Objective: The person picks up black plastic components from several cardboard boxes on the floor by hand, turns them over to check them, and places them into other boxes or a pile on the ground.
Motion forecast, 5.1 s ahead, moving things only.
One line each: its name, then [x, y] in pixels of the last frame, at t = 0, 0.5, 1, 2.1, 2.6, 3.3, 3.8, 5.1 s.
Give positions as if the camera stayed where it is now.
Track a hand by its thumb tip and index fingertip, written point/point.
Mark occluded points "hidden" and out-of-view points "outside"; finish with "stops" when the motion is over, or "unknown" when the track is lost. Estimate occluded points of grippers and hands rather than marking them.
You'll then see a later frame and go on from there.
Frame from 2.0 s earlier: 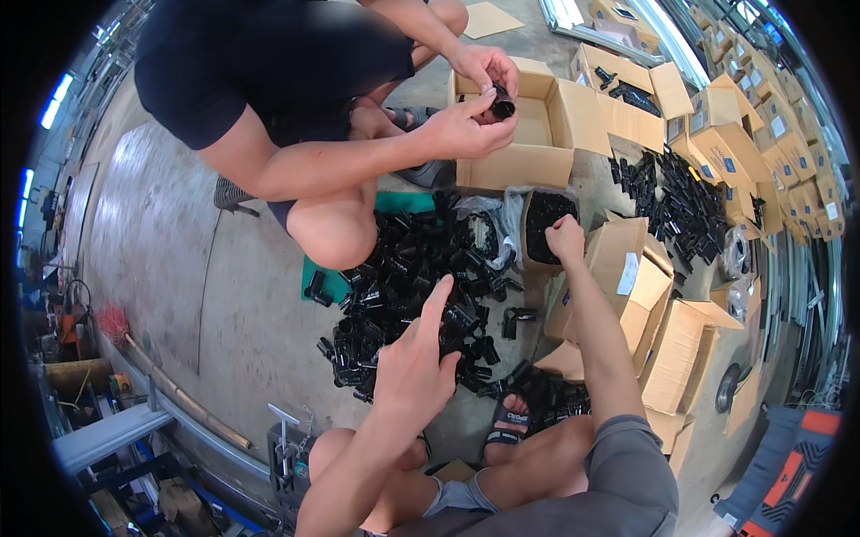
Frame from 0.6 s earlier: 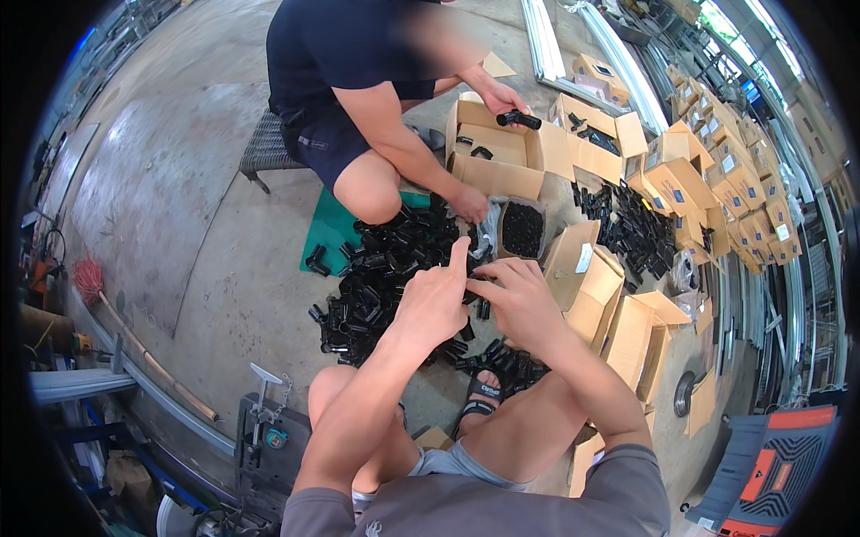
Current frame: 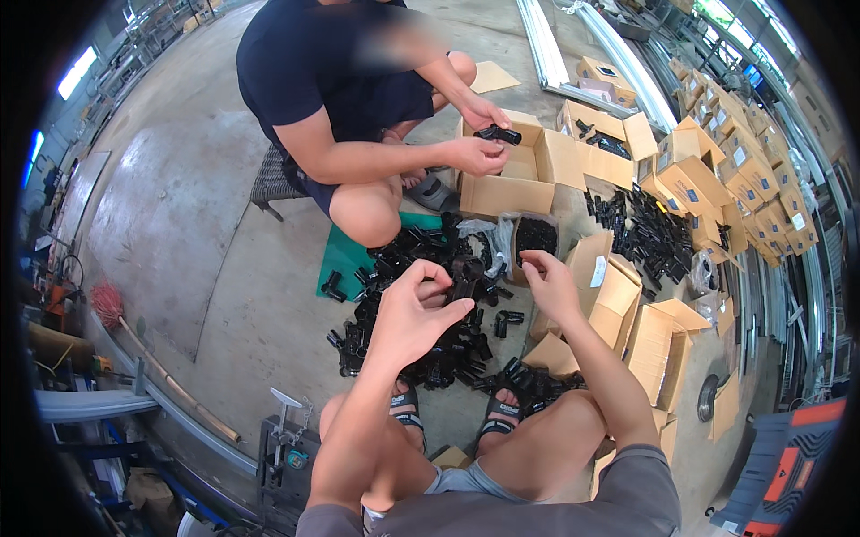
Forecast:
black pipe joint connector: [465, 279] [423, 272] [416, 265] [502, 295] [503, 294] [511, 300] [508, 298] [522, 300]
left hand: [467, 303]/[446, 287] [424, 281]/[410, 277] [419, 278]/[402, 271] [506, 323]/[481, 295] [508, 323]/[485, 296] [514, 324]/[493, 298] [511, 323]/[489, 297] [519, 332]/[502, 307]
right hand: [526, 264]/[524, 255] [490, 255]/[490, 257] [476, 255]/[478, 257] [522, 303]/[522, 289] [524, 307]/[524, 290] [534, 309]/[533, 293] [536, 306]/[533, 292] [531, 316]/[535, 310]

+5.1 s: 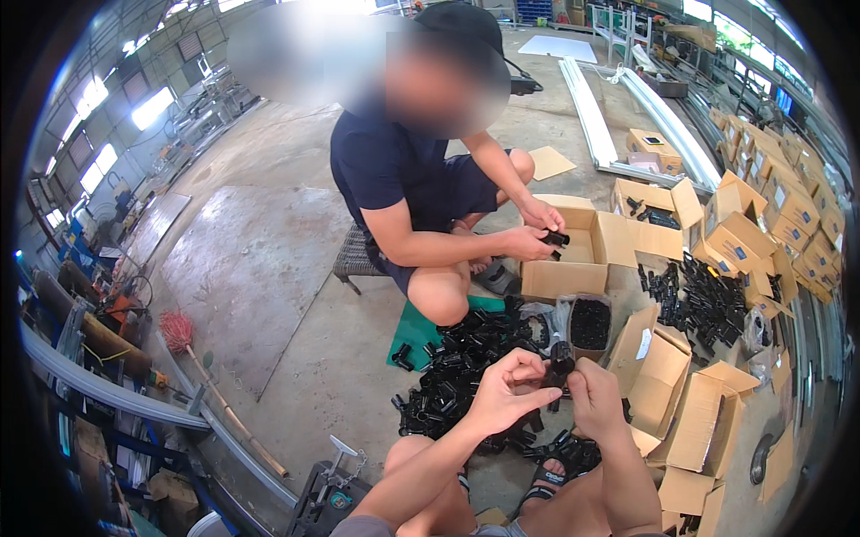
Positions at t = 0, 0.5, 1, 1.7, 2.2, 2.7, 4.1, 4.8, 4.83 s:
black pipe joint connector: [559, 367] [550, 371] [522, 363] [537, 356] hidden hidden hidden hidden hidden
black pipe joint connector: hidden hidden hidden hidden hidden hidden [491, 391] [512, 395] [512, 396]
left hand: [555, 393]/[541, 372] [550, 395]/[533, 371] [508, 381]/[525, 354] [529, 357]/[527, 349] [589, 425]/[598, 368] [552, 389]/[551, 349] [506, 375]/[499, 359] [527, 384]/[521, 365] [528, 385]/[522, 365]
right hand: [567, 380]/[571, 375] [565, 377]/[572, 369] [588, 358]/[576, 376] [585, 347]/[579, 348] [715, 347]/[706, 349] [621, 400]/[626, 398] [541, 445]/[549, 429] [623, 503]/[636, 488] [625, 504]/[639, 490]

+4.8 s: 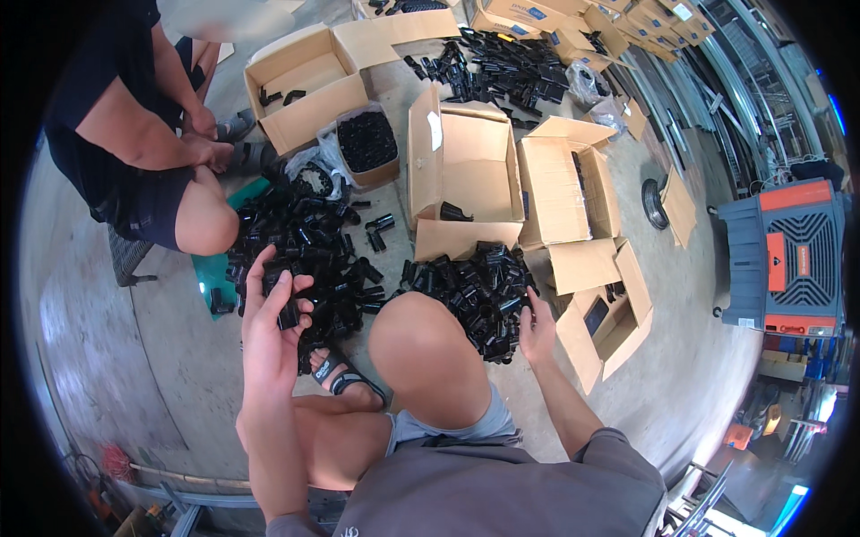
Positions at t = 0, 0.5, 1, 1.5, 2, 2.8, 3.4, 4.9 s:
black pipe joint connector: [281, 295] [300, 273] [306, 247] [290, 257] [324, 254] [316, 254] [319, 260] [315, 282]
left hand: [283, 275]/[274, 250] [301, 281]/[287, 236] [333, 284]/[286, 214] [326, 292]/[271, 221] [341, 275]/[290, 215] [339, 280]/[296, 218] [346, 291]/[302, 221] [342, 318]/[300, 245]
right hand: [526, 309]/[531, 287] [552, 282]/[557, 268] [312, 258]/[320, 220] [291, 257]/[291, 228] [331, 219]/[335, 218] [327, 233]/[322, 203] [325, 241]/[319, 208] [323, 287]/[309, 239]

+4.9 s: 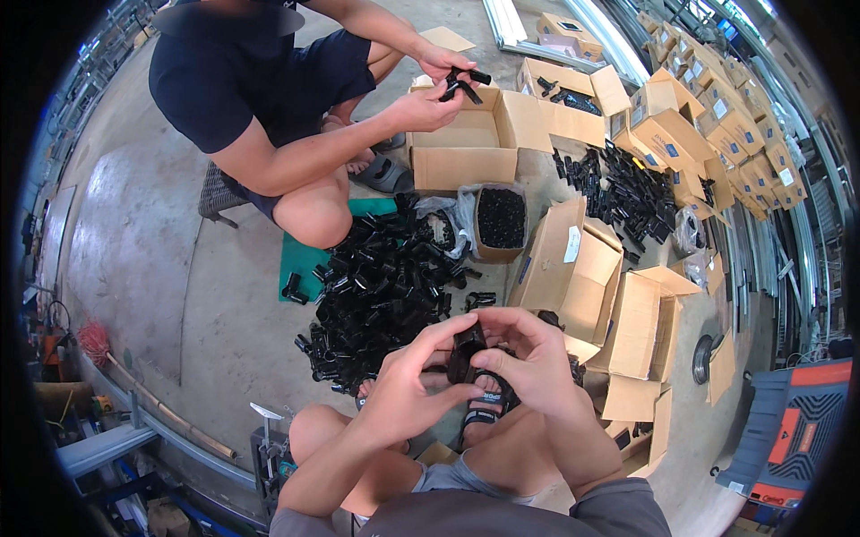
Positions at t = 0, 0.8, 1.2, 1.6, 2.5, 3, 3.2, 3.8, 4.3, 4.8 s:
black pipe joint connector: [466, 352] [453, 330] [437, 292] [430, 295] [422, 305] [337, 263] [336, 260] [336, 256] [371, 256] [428, 288]
left hand: [474, 390]/[469, 316] [447, 351]/[461, 304] [432, 326]/[433, 262] [426, 323]/[416, 251] [433, 331]/[406, 302] [338, 280]/[330, 270] [337, 275]/[328, 269] [332, 269]/[324, 262] [378, 285]/[361, 261] [442, 323]/[407, 290]
right hand: [474, 360]/[475, 313] [496, 245]/[496, 240] [501, 232]/[501, 231] [444, 283]/[437, 272] [493, 286]/[480, 272] [467, 254]/[467, 253] [458, 242]/[458, 242] [441, 234]/[442, 232] [424, 246]/[422, 232] [456, 297]/[456, 280]

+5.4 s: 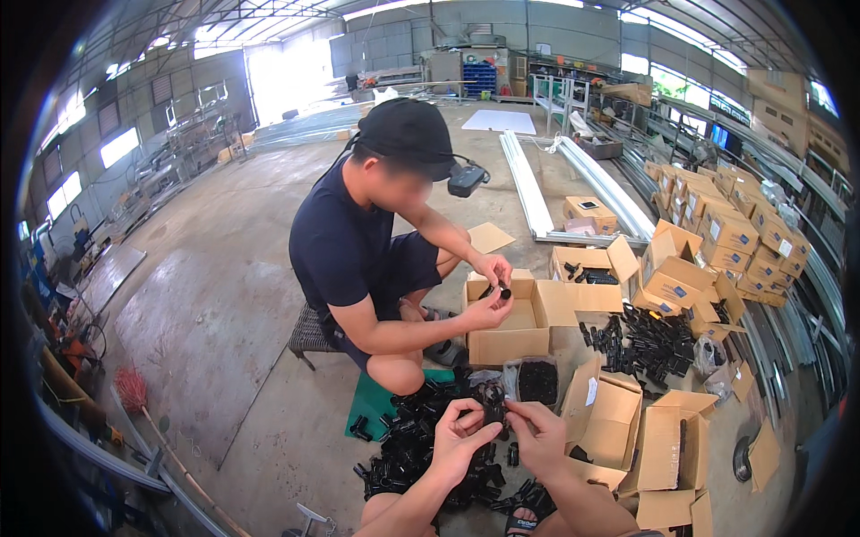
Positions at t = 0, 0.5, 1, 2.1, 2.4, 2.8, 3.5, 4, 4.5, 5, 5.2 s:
black pipe joint connector: [493, 407] [501, 408] [500, 415] [500, 414] [501, 420] [502, 416] [495, 415] [508, 428] hidden hidden hidden
left hand: [500, 428]/[481, 408] [507, 432]/[487, 412] [505, 435]/[487, 413] [504, 437]/[486, 417] [505, 437]/[488, 417] [505, 437]/[488, 416] [501, 434]/[485, 414] [509, 445]/[497, 415] [496, 445]/[488, 412] stops
right hand: [512, 415]/[511, 403] [518, 417]/[519, 406] [518, 416]/[517, 410] [517, 421]/[516, 418] [520, 420]/[523, 410] [523, 416]/[524, 415] [525, 412]/[524, 411] [515, 407]/[511, 398] [610, 463]/[611, 465] [583, 447]/[588, 448] [572, 449]/[575, 451]

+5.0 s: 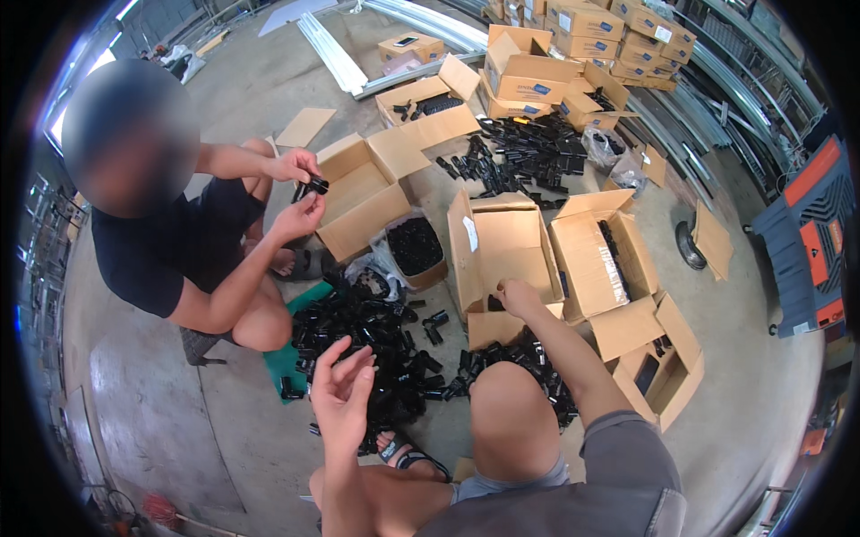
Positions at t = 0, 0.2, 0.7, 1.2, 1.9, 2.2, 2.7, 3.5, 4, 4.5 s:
black pipe joint connector: [496, 302] [487, 309] [501, 302] [506, 283] [460, 327] [388, 399] [367, 394] [358, 368] [306, 367] [309, 366]
black joint half piece: hidden hidden hidden hidden hidden hidden [459, 329] [493, 285] stops
left hand: [367, 371]/[347, 341] [368, 377]/[347, 349] [386, 377]/[367, 344] [370, 389]/[350, 357] [424, 382]/[418, 339] [394, 394]/[406, 372] [405, 385]/[392, 358] [368, 351]/[374, 336] [343, 361]/[330, 340] [346, 360]/[320, 332]
right hand: [496, 295]/[503, 293] [487, 299]/[493, 299] [491, 304]/[503, 300] [495, 278]/[502, 280] [480, 285]/[466, 292] [404, 339]/[394, 349] [454, 295]/[456, 305] [400, 357]/[399, 345] [363, 357]/[361, 350] [367, 361]/[361, 356]

